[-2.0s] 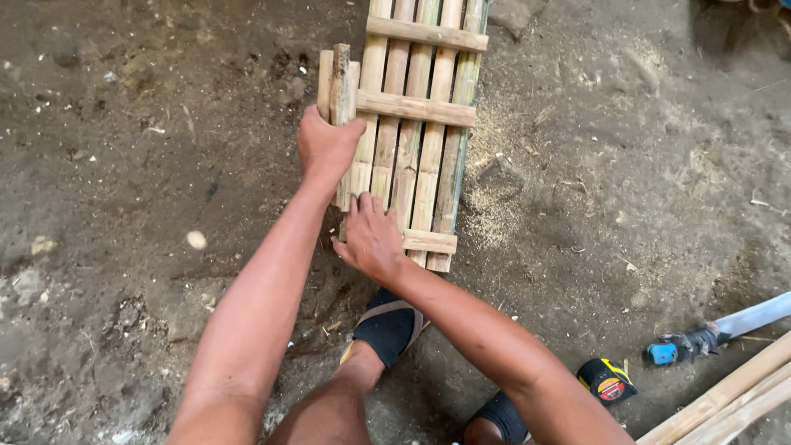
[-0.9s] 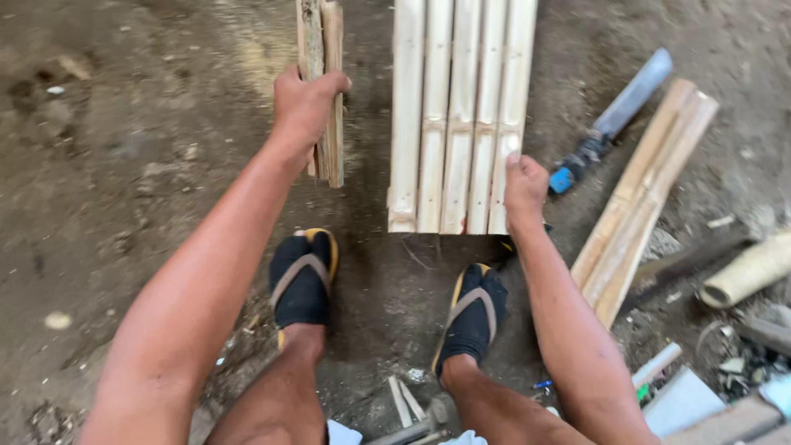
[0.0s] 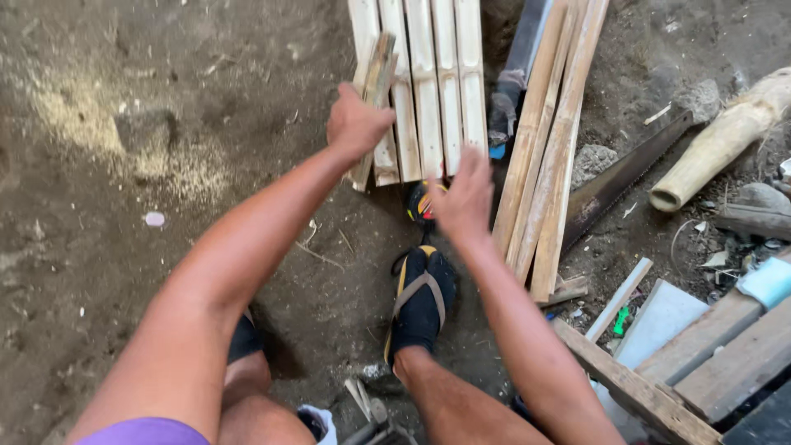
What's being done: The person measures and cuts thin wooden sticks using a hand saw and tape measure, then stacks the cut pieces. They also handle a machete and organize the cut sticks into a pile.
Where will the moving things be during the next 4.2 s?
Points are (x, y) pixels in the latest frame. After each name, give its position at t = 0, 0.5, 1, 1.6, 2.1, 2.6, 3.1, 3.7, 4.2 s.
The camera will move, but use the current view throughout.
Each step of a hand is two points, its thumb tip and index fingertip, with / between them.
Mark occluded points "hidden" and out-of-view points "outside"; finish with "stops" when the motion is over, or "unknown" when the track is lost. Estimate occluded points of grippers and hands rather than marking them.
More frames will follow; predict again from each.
bundle of short bamboo sticks: (372, 111) (402, 126) (318, 136) (284, 134) stops
left hand: (384, 115)/(352, 96) (430, 132)/(411, 113) (336, 124)/(332, 130) outside unknown
right hand: (428, 174)/(464, 143) (469, 169)/(470, 164) (336, 163)/(347, 142) (341, 18)/outside unknown

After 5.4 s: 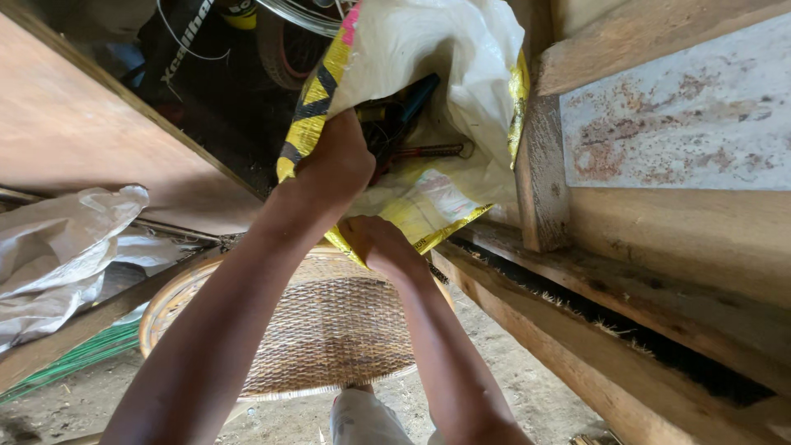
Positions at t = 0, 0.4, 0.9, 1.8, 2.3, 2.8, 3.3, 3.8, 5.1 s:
yellow woven sack: (402, 124) (399, 131) (404, 148) (422, 114) (397, 175) (397, 175) hidden hidden hidden
left hand: (351, 144)/(348, 99) (355, 118)/(353, 98) (384, 129)/(362, 114) (382, 146)/(380, 134) (421, 302)/(427, 272) outside outside outside outside
right hand: (342, 224)/(351, 239) (351, 231)/(365, 252) (353, 288)/(357, 265) (403, 135)/(399, 131) (417, 345)/(426, 320) outside outside outside outside

